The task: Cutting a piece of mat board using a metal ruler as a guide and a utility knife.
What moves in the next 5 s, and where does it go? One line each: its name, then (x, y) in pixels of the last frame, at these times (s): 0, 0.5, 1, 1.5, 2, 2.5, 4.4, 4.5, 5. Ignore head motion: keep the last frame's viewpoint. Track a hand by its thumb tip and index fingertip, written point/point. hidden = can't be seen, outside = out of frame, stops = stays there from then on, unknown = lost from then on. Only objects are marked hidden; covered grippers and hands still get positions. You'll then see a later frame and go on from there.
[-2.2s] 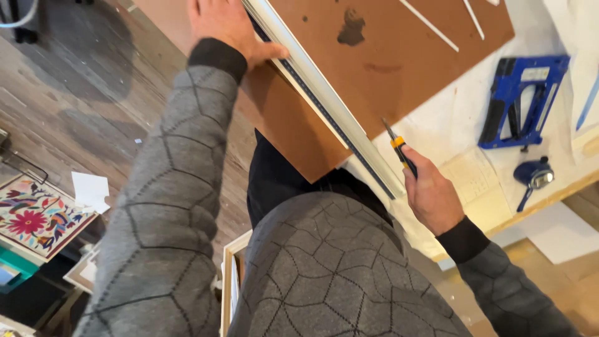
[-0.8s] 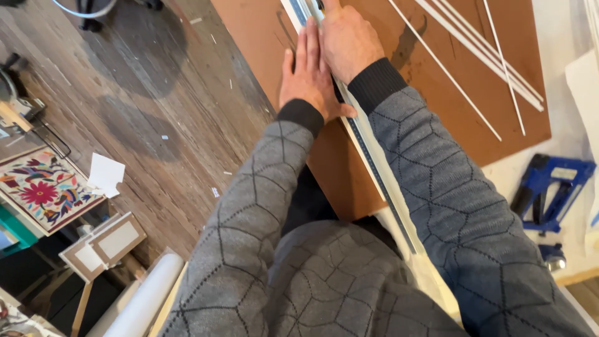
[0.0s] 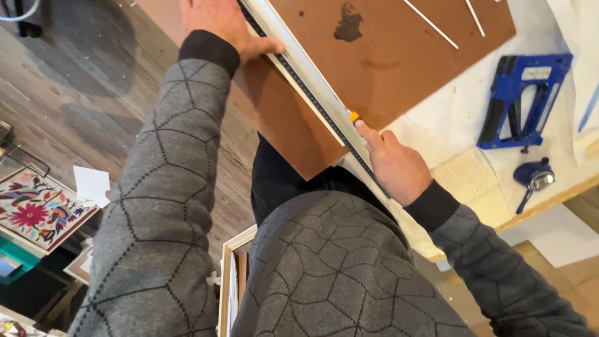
yellow and black utility knife: (357, 120) (387, 155) (408, 136) outside outside hidden (385, 150) (394, 153) (348, 90)
right hand: (369, 149)/(361, 123) (403, 183)/(391, 156) (405, 161)/(409, 133) (279, 18)/outside outside outside (401, 178)/(392, 153) (403, 176)/(396, 150) (353, 113)/(353, 82)

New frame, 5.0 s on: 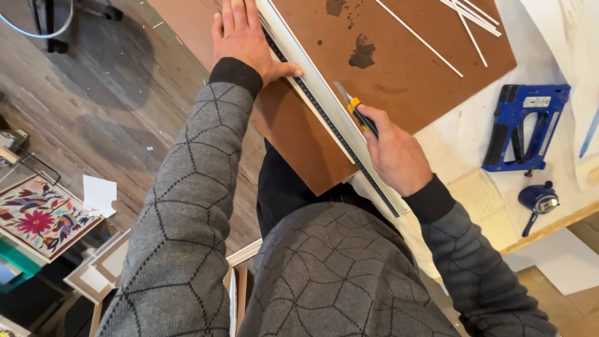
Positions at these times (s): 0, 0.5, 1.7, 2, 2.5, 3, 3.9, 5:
yellow and black utility knife: (361, 114) (356, 114) (403, 37) (407, 100) (475, 136) stops
long metal ruler: (309, 82) (309, 82) (309, 82) (309, 82) (309, 82) (309, 82) (341, 88) (344, 90)
left hand: (299, 72)/outside (299, 71)/outside (300, 69)/outside (298, 67)/outside (300, 61)/outside (290, 54)/outside outside outside
right hand: (366, 136)/(367, 107) (359, 134)/(359, 108) (397, 62)/(409, 32) (406, 119)/(423, 92) (463, 253)/(489, 247) unknown

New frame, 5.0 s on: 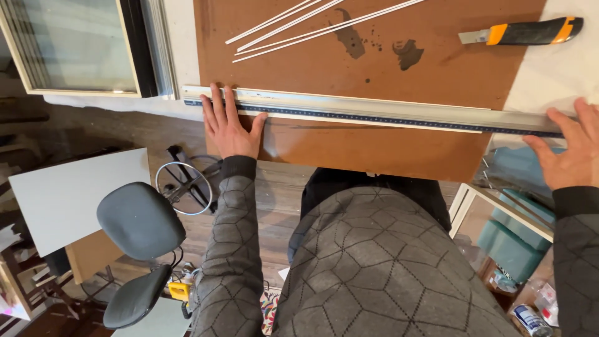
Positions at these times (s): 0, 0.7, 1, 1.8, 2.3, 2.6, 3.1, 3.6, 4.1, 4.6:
long metal ruler: (370, 110) (371, 112) (365, 109) (356, 109) (365, 110) (375, 110) (373, 110) (366, 110) (357, 110) (349, 113)
left hand: (267, 113)/(228, 86) (268, 113)/(225, 87) (268, 111)/(226, 84) (266, 112)/(225, 85) (268, 115)/(227, 87) (272, 113)/(232, 87) (273, 113)/(246, 93) (274, 113)/(251, 93) (327, 125)/(316, 99) (340, 129)/(332, 100)
right hand: (529, 142)/(554, 123) (527, 146)/(553, 124) (528, 145)/(552, 124) (525, 142)/(550, 118) (530, 141)/(553, 120) (532, 143)/(559, 123) (534, 144)/(559, 121) (536, 145)/(560, 124) (538, 141)/(564, 115) (462, 143)/(469, 120)

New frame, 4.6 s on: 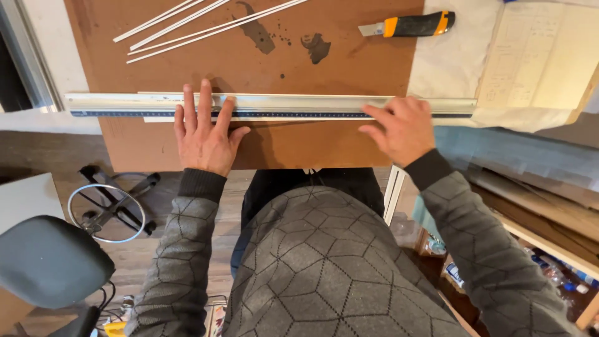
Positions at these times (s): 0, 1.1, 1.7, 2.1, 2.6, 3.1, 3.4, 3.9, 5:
yellow and black utility knife: (409, 26) (409, 26) (351, 40) (339, 18) (150, 94) (133, 102) (140, 102) (148, 93) (311, 91)
left hand: (246, 128)/(231, 99) (261, 117)/(180, 111) (259, 116)/(172, 111) (262, 118)/(176, 115) (261, 122)/(177, 118) (259, 121)/(180, 116) (259, 120)/(179, 116) (258, 121)/(176, 115) (255, 108)/(183, 109)
right hand: (362, 131)/(365, 109) (286, 137)/(265, 114) (337, 69)/(329, 43) (332, 46)/(327, 22) (159, 109)/(124, 93) (143, 115)/(112, 105) (147, 114)/(118, 104) (155, 106)/(135, 96) (328, 109)/(305, 97)

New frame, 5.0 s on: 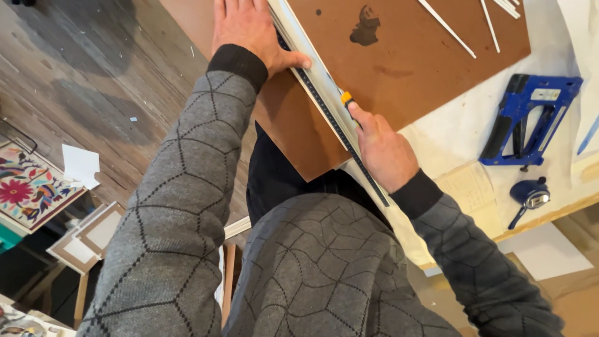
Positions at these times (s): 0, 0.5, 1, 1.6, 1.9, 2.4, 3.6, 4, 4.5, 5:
yellow and black utility knife: (349, 102) (385, 157) (388, 163) (394, 170) (364, 85) outside (284, 1) (327, 73) (374, 152) (389, 173)
right hand: (356, 134)/(355, 108) (391, 185)/(390, 161) (396, 193)/(394, 168) (397, 191)/(399, 167) (366, 112)/(370, 84) outside (295, 48)/(294, 6) (336, 106)/(333, 77) (382, 182)/(379, 157) (396, 203)/(393, 178)

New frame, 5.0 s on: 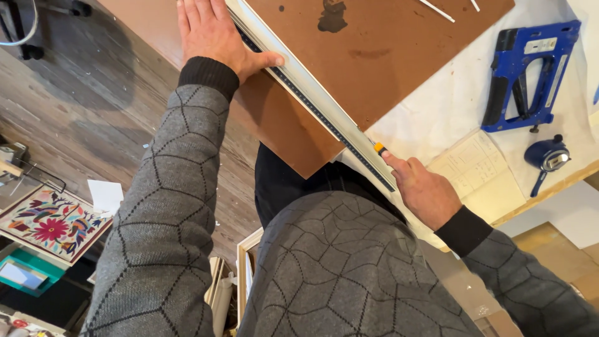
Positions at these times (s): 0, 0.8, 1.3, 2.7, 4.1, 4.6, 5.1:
yellow and black utility knife: (382, 151) (266, 16) outside (296, 64) (394, 138) (265, 23) outside
left hand: (281, 58)/outside (283, 71)/outside (280, 68)/outside (280, 67)/outside (280, 55)/outside (283, 66)/outside (275, 60)/outside
right hand: (395, 180)/(387, 155) (280, 47)/(270, 10) outside (313, 95)/(303, 67) (394, 162)/(394, 134) (280, 54)/(270, 15) (238, 14)/outside

